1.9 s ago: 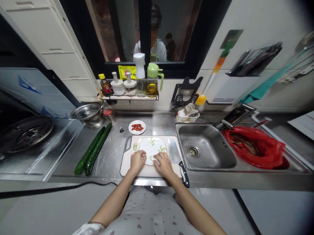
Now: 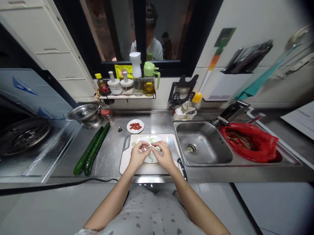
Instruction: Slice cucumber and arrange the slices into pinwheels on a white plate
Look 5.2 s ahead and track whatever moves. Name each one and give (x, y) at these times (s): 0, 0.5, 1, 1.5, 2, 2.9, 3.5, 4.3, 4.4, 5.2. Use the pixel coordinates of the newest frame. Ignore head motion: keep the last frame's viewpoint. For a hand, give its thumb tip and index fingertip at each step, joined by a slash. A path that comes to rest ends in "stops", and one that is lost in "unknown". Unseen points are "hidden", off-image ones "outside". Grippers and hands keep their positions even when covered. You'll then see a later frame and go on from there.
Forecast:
thin cucumber slice: (150, 148) (150, 145) (150, 145) (150, 146) (151, 147) (150, 147) (150, 153) (150, 159) stops
left hand: (151, 148)/(149, 145) (148, 141)/(152, 150) (150, 145)/(149, 145) (151, 146)/(149, 143) (151, 146)/(150, 143) (151, 147)/(149, 142) (149, 154)/(148, 152) (148, 158)/(149, 157) (148, 158)/(149, 158) (149, 156)/(149, 157)
right hand: (153, 147)/(151, 146) (154, 144)/(152, 145) (153, 146)/(152, 147) (152, 147)/(152, 150) (153, 147)/(152, 149) (151, 147)/(152, 149) (153, 151)/(152, 151) (153, 155)/(151, 156) stops

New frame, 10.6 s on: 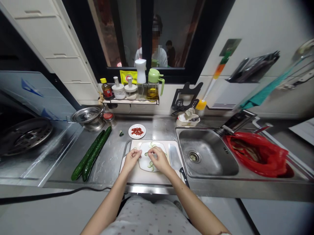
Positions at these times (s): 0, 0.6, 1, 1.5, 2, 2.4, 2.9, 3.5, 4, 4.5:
left hand: (143, 151)/(141, 154) (145, 153)/(143, 152) (144, 153)/(142, 149) (144, 150)/(143, 145) (145, 151)/(142, 147) (143, 154)/(142, 152) (140, 154)/(143, 151) (139, 154)/(140, 151) stops

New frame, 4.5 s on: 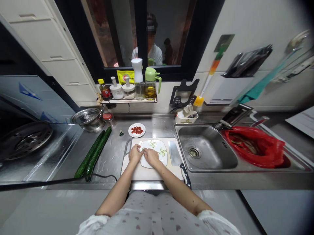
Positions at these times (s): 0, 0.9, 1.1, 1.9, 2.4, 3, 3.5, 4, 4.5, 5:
thin cucumber slice: hidden hidden hidden hidden (134, 145) (140, 143) (146, 140) (149, 139) (149, 142) (147, 143)
left hand: (142, 151)/(140, 148) (142, 152)/(140, 148) (141, 150)/(139, 147) (135, 148)/(133, 147) (135, 147)/(135, 146) (140, 142)/(139, 140) (146, 140)/(142, 134) (145, 138)/(147, 143) (147, 140)/(148, 144) (147, 143)/(144, 141)
right hand: (146, 152)/(144, 151) (146, 154)/(144, 154) (148, 153)/(146, 150) (164, 158)/(161, 157) (163, 159)/(160, 158) (162, 153)/(159, 153) (151, 138)/(149, 137) (152, 137)/(151, 139) (151, 142)/(150, 143) (149, 144)/(149, 146)

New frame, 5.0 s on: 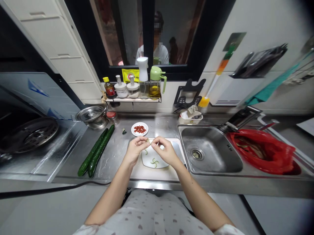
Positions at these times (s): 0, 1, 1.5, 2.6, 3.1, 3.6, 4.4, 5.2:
thin cucumber slice: (150, 142) (148, 143) (147, 149) stops
left hand: (151, 143)/(148, 141) (149, 143)/(146, 139) (145, 148)/(144, 147) (143, 151)/(144, 149) (144, 149)/(144, 149) stops
right hand: (152, 144)/(153, 146) (151, 143)/(151, 145) (149, 146)/(149, 148) (148, 148)/(148, 148) (148, 148)/(148, 148) (148, 148)/(148, 148) (148, 151)/(149, 151) (147, 152)/(148, 152)

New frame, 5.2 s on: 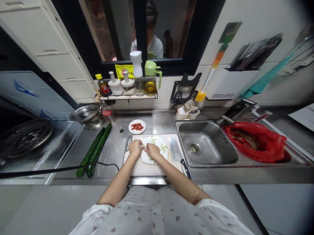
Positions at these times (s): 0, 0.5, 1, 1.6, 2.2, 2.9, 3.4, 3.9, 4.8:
small red goji berry: hidden hidden hidden hidden hidden (135, 128) (147, 133) (148, 135) (156, 135)
left hand: (143, 146)/(142, 145) (143, 145)/(141, 145) (136, 139)/(135, 139) (135, 130)/(136, 128) (135, 128)/(135, 129) (136, 127)/(137, 126) (147, 132)/(147, 132) (148, 135)/(148, 135) (142, 128)/(141, 128)
right hand: (146, 149)/(147, 149) (147, 147)/(147, 148) (159, 153)/(159, 156) (168, 156)/(168, 159) (169, 156)/(170, 160) (166, 154)/(166, 158) (154, 134)/(151, 133) (149, 136)/(147, 136) (157, 135)/(156, 136)

